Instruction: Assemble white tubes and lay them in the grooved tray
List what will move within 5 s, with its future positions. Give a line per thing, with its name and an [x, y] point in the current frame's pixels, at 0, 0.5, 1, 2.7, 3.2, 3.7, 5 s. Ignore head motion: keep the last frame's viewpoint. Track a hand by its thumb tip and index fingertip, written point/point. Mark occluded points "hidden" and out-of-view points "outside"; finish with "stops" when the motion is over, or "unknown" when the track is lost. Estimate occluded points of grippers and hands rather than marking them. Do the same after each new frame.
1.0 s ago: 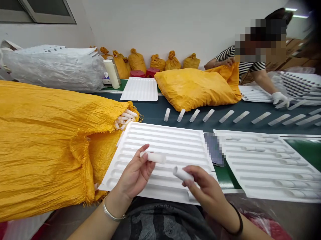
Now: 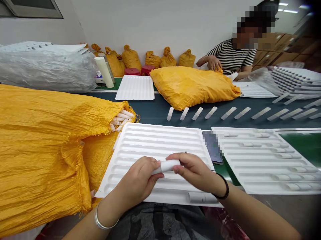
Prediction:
white outer tube: [170, 165] [161, 109] [170, 111] stops
white outer tube: [197, 197] [197, 197] [197, 197] [172, 163] [151, 152] [166, 112] [174, 112]
white outer tube: [212, 198] [212, 198] [212, 198] [212, 198] [212, 198] hidden [174, 155]
left hand: [157, 175]/[160, 167] [107, 149]/[110, 147] [108, 132]/[109, 131] unknown
right hand: [173, 168]/[166, 162] [156, 115]/[158, 113] [182, 156]/[182, 159] [188, 167]/[179, 158] [158, 154]/[160, 148] [164, 115]/[167, 113] [181, 160]/[172, 153]

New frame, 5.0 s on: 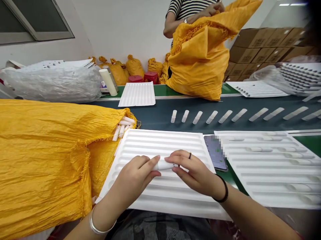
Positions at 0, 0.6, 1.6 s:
white outer tube: [168, 163] [172, 162] [169, 118]
left hand: [156, 171]/[159, 155] [159, 172]/[164, 160] [171, 116]/[167, 116]
right hand: [175, 168]/[166, 160] [179, 168]/[172, 158] [215, 160]/[226, 148]

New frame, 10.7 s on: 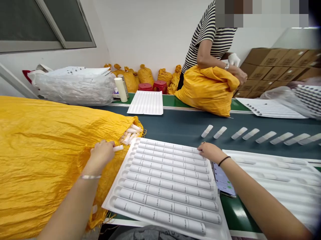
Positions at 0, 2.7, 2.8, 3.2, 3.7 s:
white inner tube: hidden [127, 138] [127, 139] [126, 143] [125, 166]
white outer tube: [188, 149] [186, 149] [187, 149] [190, 149] [162, 171]
right hand: [201, 153]/[200, 154] [191, 151]/[189, 151] [192, 151]/[189, 149] [192, 151]/[191, 149] [168, 174]/[161, 166]

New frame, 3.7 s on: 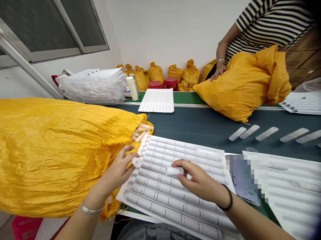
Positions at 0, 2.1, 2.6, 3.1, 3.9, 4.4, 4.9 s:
white outer tube: [175, 171] [239, 134] [268, 135] stops
white inner tube: hidden [145, 128] [142, 137] [166, 159] [176, 168] hidden hidden
white outer tube: hidden hidden [220, 153] [197, 162] [205, 173] [239, 128] [238, 134]
left hand: [133, 162]/[137, 156] [146, 130]/[144, 128] [139, 139]/[139, 134] [165, 165]/[167, 157] [172, 173]/[182, 164] [196, 231]/[211, 208] [152, 163]/[160, 153]
right hand: [180, 173]/[173, 165] [233, 136]/[235, 135] [218, 156]/[216, 154] [192, 163]/[182, 155] [189, 169]/[184, 166] [214, 133]/[215, 132] unknown

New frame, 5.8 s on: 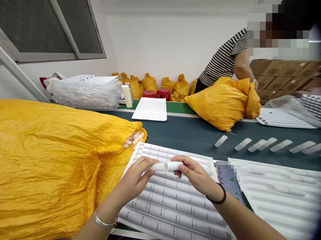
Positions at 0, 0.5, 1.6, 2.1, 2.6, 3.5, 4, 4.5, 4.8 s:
white inner tube: [156, 167] [163, 174] hidden hidden hidden hidden hidden hidden hidden
white outer tube: [174, 166] [183, 175] hidden [232, 143] stops
white inner tube: hidden hidden [132, 139] [137, 148] [164, 180] [168, 179] hidden hidden hidden
white outer tube: hidden hidden hidden [209, 166] [179, 182] [188, 178] [185, 158] [215, 143] [215, 143]
white inner tube: hidden hidden hidden hidden [116, 160] [116, 160] [116, 160] [126, 161] [146, 171]
left hand: [152, 171]/[158, 164] [162, 180]/[170, 168] [131, 144]/[132, 141] [139, 152]/[141, 144] [165, 186]/[173, 171] [164, 184]/[170, 173] [140, 171]/[145, 160] [124, 163]/[124, 159] [144, 173]/[146, 166]
right hand: [181, 163]/[173, 159] [183, 175]/[175, 169] unknown

